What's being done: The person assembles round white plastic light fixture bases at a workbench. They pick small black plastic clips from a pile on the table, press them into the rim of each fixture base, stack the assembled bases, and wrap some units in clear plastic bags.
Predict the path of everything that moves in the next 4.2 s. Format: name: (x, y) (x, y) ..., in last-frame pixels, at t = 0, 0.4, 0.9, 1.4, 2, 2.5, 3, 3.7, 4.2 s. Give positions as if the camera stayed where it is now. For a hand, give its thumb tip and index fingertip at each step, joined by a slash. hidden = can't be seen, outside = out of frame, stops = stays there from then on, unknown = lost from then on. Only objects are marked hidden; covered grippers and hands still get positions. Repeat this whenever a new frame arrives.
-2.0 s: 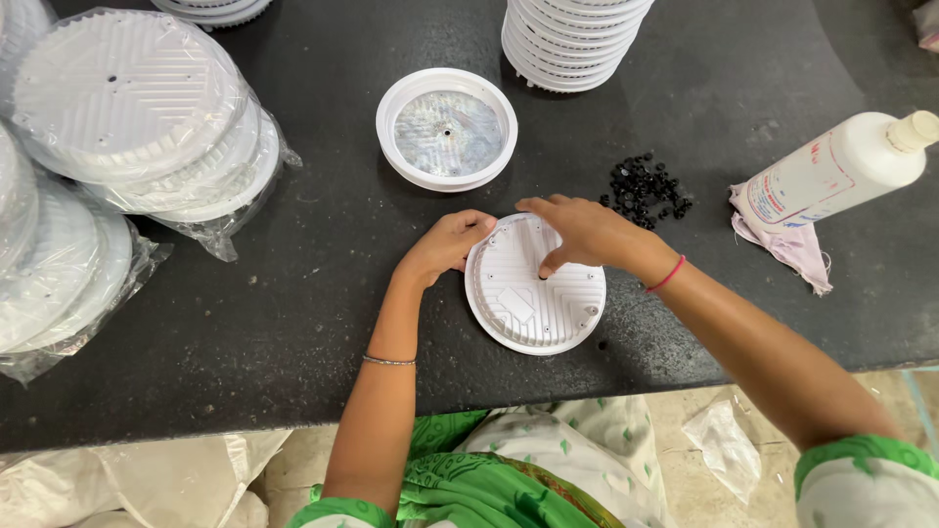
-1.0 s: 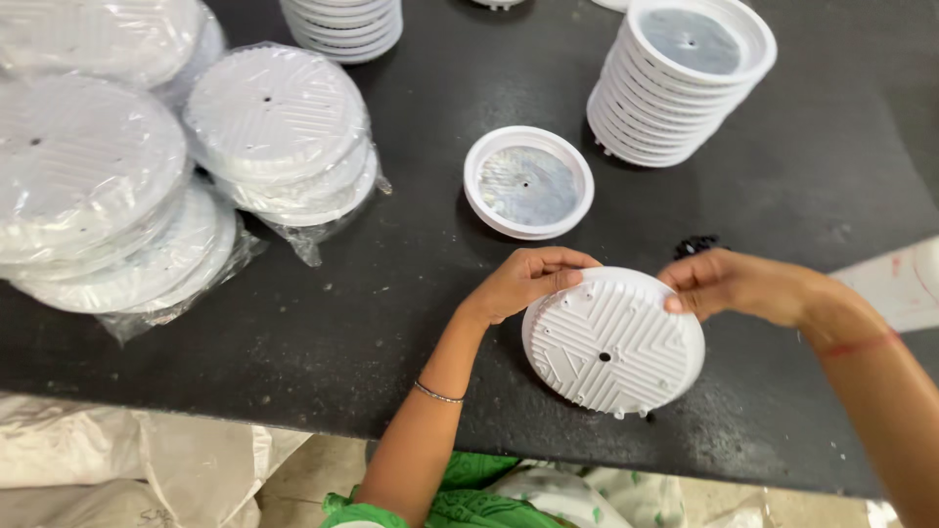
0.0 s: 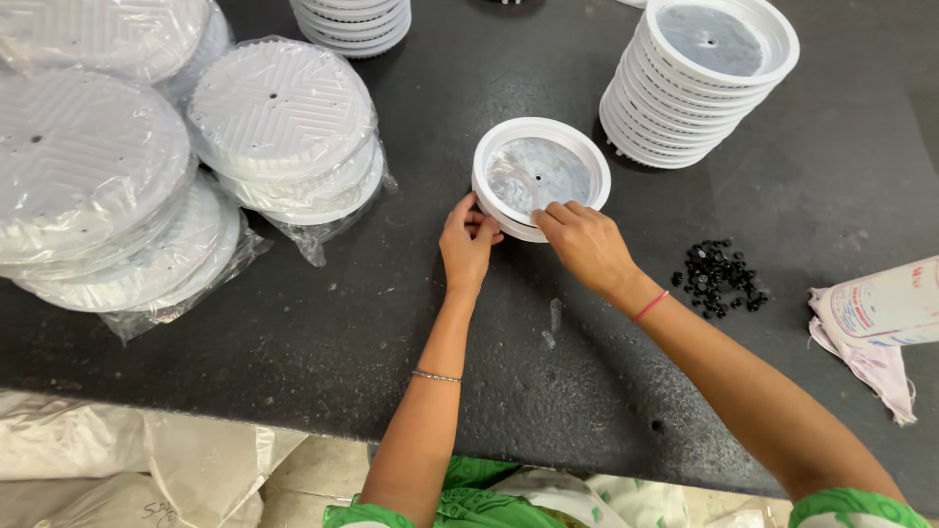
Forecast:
round white fixture base: (540, 175) (539, 174) (538, 172) (534, 121) (536, 107) stops
short stack of white fixture bases: (537, 197) (537, 197) (537, 190) (537, 142) (538, 127) stops
round white fixture base: (62, 158) (62, 158) (62, 158) (62, 158) (62, 158) (53, 153) (303, 225) (567, 286) (595, 298)
round white fixture base: (70, 186) (70, 186) (70, 186) (70, 186) (70, 186) (72, 176) (326, 227) (595, 287) (624, 301)
clear plastic bag: (66, 169) (66, 169) (66, 169) (66, 169) (66, 169) (56, 160) (310, 226) (580, 284) (608, 295)
small black plastic clip: (538, 177) (536, 179) (536, 176) (532, 126) (532, 112) stops
left hand: (491, 217)/(479, 193) (494, 217)/(477, 192) (494, 219)/(477, 191) (504, 160)/(482, 138) (311, 193)/(262, 193) outside (297, 245)/(196, 222) (579, 273)/(582, 239) (612, 280)/(610, 271)
right hand: (552, 232)/(539, 219) (540, 242)/(534, 222) (556, 240)/(537, 217) (605, 300)/(611, 267) (638, 341)/(648, 322) (639, 341)/(646, 325) (619, 345)/(626, 322) (601, 301)/(607, 257) (637, 290)/(642, 277)

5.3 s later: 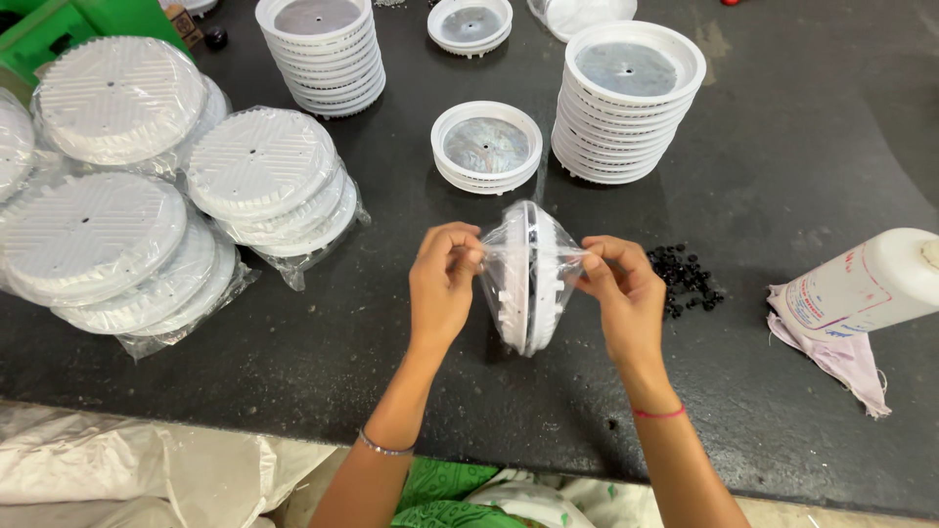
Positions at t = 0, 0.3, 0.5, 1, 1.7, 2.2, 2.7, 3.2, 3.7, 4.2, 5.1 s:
round white fixture base: (514, 279) (519, 275) (520, 277) (486, 300) (504, 338) (520, 338) (522, 340) (563, 289) (544, 283) (555, 285) (508, 294)
round white fixture base: (544, 279) (550, 275) (547, 277) (517, 304) (505, 350) (517, 351) (520, 352) (561, 300) (556, 282) (563, 284) (518, 302)
clear plastic bag: (530, 273) (531, 272) (532, 275) (503, 288) (532, 327) (553, 335) (532, 336) (414, 332) outside hidden hidden
left hand: (480, 248)/(481, 244) (516, 284)/(500, 242) (524, 286)/(525, 261) (440, 226)/(450, 223) (561, 247)/(564, 247) (496, 247)/(484, 223) (442, 281)/(446, 282) (395, 375)/(380, 344) outside/(125, 521) (220, 455)/(218, 428) (439, 275)/(439, 265)
right hand: (583, 256)/(579, 251) (554, 290)/(563, 257) (545, 289)/(546, 267) (579, 259)/(572, 248) (581, 327)/(572, 338) (612, 328)/(603, 309) (596, 328)/(591, 333) (630, 306)/(625, 309) (617, 305)/(621, 308) (618, 303)/(623, 309) (584, 313)/(586, 293)

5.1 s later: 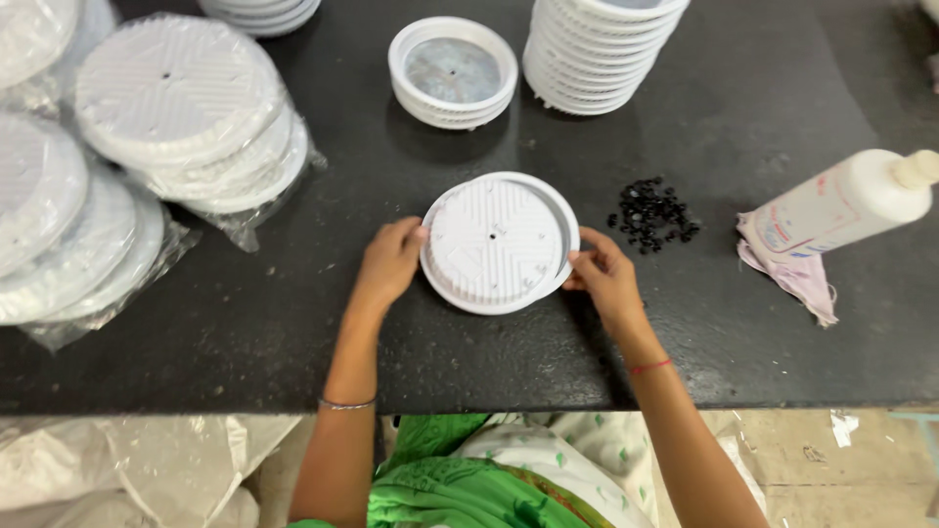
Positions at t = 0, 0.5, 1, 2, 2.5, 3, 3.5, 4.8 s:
round white fixture base: (493, 239) (534, 265) (530, 272) (529, 273) (529, 273) (529, 273) (532, 274) (564, 289)
round white fixture base: (505, 246) (525, 286) stops
small black plastic clip: hidden hidden hidden (608, 229) (534, 266) (532, 267) (534, 267) (569, 283)
left hand: (418, 223)/(415, 211) (491, 219)/(486, 216) (478, 229)/(485, 211) (472, 209)/(470, 205) (469, 207)/(466, 203) (468, 203)/(466, 200) (462, 200)/(460, 196) (497, 243)/(489, 230)
right hand: (572, 253)/(572, 233) (627, 284)/(621, 270) (613, 219)/(625, 219) (609, 235)/(614, 225) (541, 272)/(533, 255) (539, 274)/(531, 254) (540, 272)/(514, 204) (666, 290)/(619, 287)

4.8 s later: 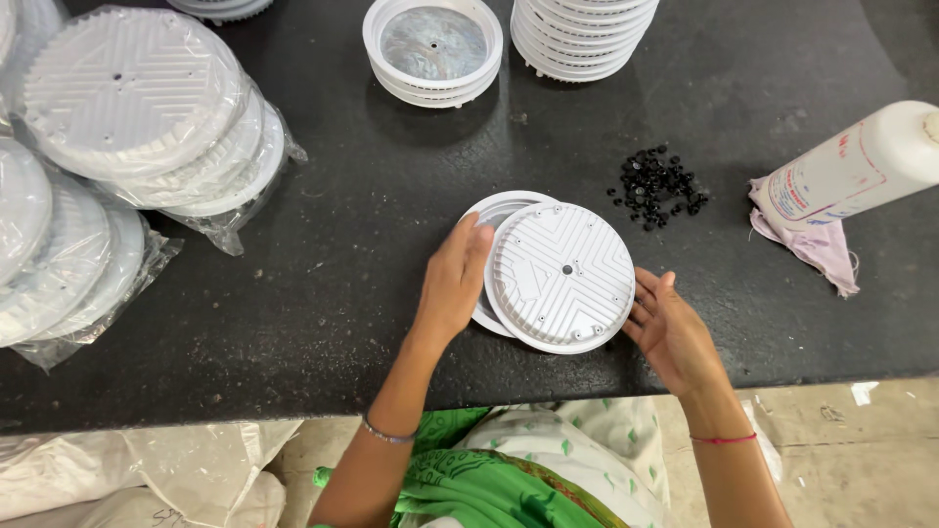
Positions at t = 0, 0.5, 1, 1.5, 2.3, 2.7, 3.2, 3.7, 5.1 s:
round white fixture base: (562, 276) (574, 262) (551, 250) (555, 249) (564, 255) (469, 66) (428, 17) (432, 27) (437, 22)
small black plastic clip: (566, 270) (565, 262) (545, 249) (551, 250) (558, 257) (463, 66) (426, 24) (431, 33) (437, 28)
left hand: (487, 233)/(480, 217) (438, 213)/(469, 163) (439, 210)/(492, 189) (456, 217)/(489, 204) (481, 249)/(487, 227) (397, 104)/(393, 91) (388, 43)/(371, 39) (398, 45)/(377, 42) (389, 99)/(362, 87)
right hand: (671, 272)/(621, 270) (751, 228)/(665, 183) (706, 214)/(616, 182) (725, 195)/(632, 163) (751, 197)/(662, 155) (681, 218)/(645, 194) (648, 216)/(630, 196) (640, 218)/(626, 200) (623, 209)/(614, 198)

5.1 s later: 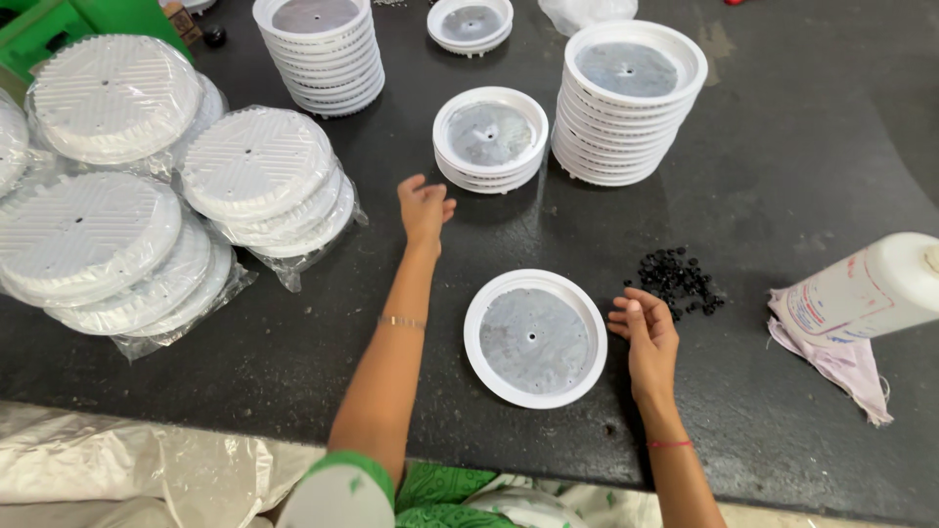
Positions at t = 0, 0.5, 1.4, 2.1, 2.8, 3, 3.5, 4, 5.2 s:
round white fixture base: (534, 337) (534, 337) (534, 337) (534, 337) (534, 337) (534, 337) (534, 335) (547, 305) (535, 325)
left hand: (441, 184)/(422, 173) (440, 189)/(433, 177) (451, 150)/(443, 136) (453, 155)/(438, 139) (454, 233)/(459, 224) (464, 239)/(474, 233) (456, 242)/(468, 238) (458, 241)/(500, 251) (495, 270)/(507, 273)
right hand: (632, 299)/(626, 288) (542, 140)/(541, 149) (531, 137)/(531, 142) (528, 141)/(535, 137) (578, 352)/(574, 338) (512, 414)/(512, 388) (487, 404)/(485, 372) (617, 293)/(602, 283) (549, 312)/(549, 304)

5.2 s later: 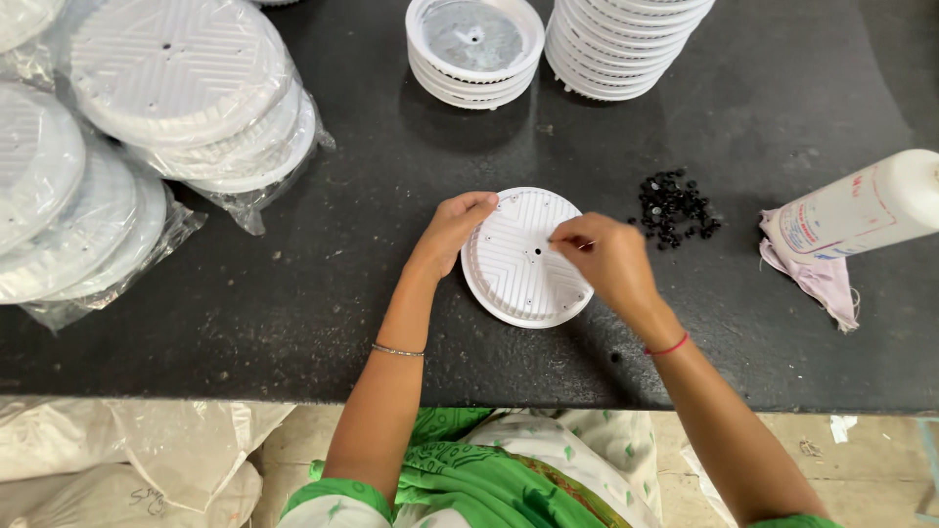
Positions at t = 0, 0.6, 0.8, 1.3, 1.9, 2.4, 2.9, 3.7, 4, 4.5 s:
round white fixture base: (528, 257) (531, 257) (532, 257) (532, 256) (532, 255) (531, 259) (524, 259) (497, 16) (471, 10) (480, 22)
small black plastic clip: (550, 242) (536, 250) (537, 250) (537, 251) (537, 251) (537, 252) (532, 254) (501, 88) (487, 13) (490, 24)
left hand: (492, 200)/(503, 203) (495, 199)/(503, 201) (496, 198)/(505, 201) (494, 197)/(505, 200) (494, 198)/(504, 203) (491, 196)/(503, 205) (483, 200)/(500, 202) (518, 73)/(526, 58) (486, 69)/(499, 57) (507, 81)/(518, 36)
right hand: (561, 245)/(560, 236) (546, 258)/(543, 252) (548, 259)/(541, 249) (545, 256)/(538, 243) (552, 243)/(547, 179) (542, 257)/(523, 182) (533, 258)/(521, 182) (574, 186)/(573, 175) stops

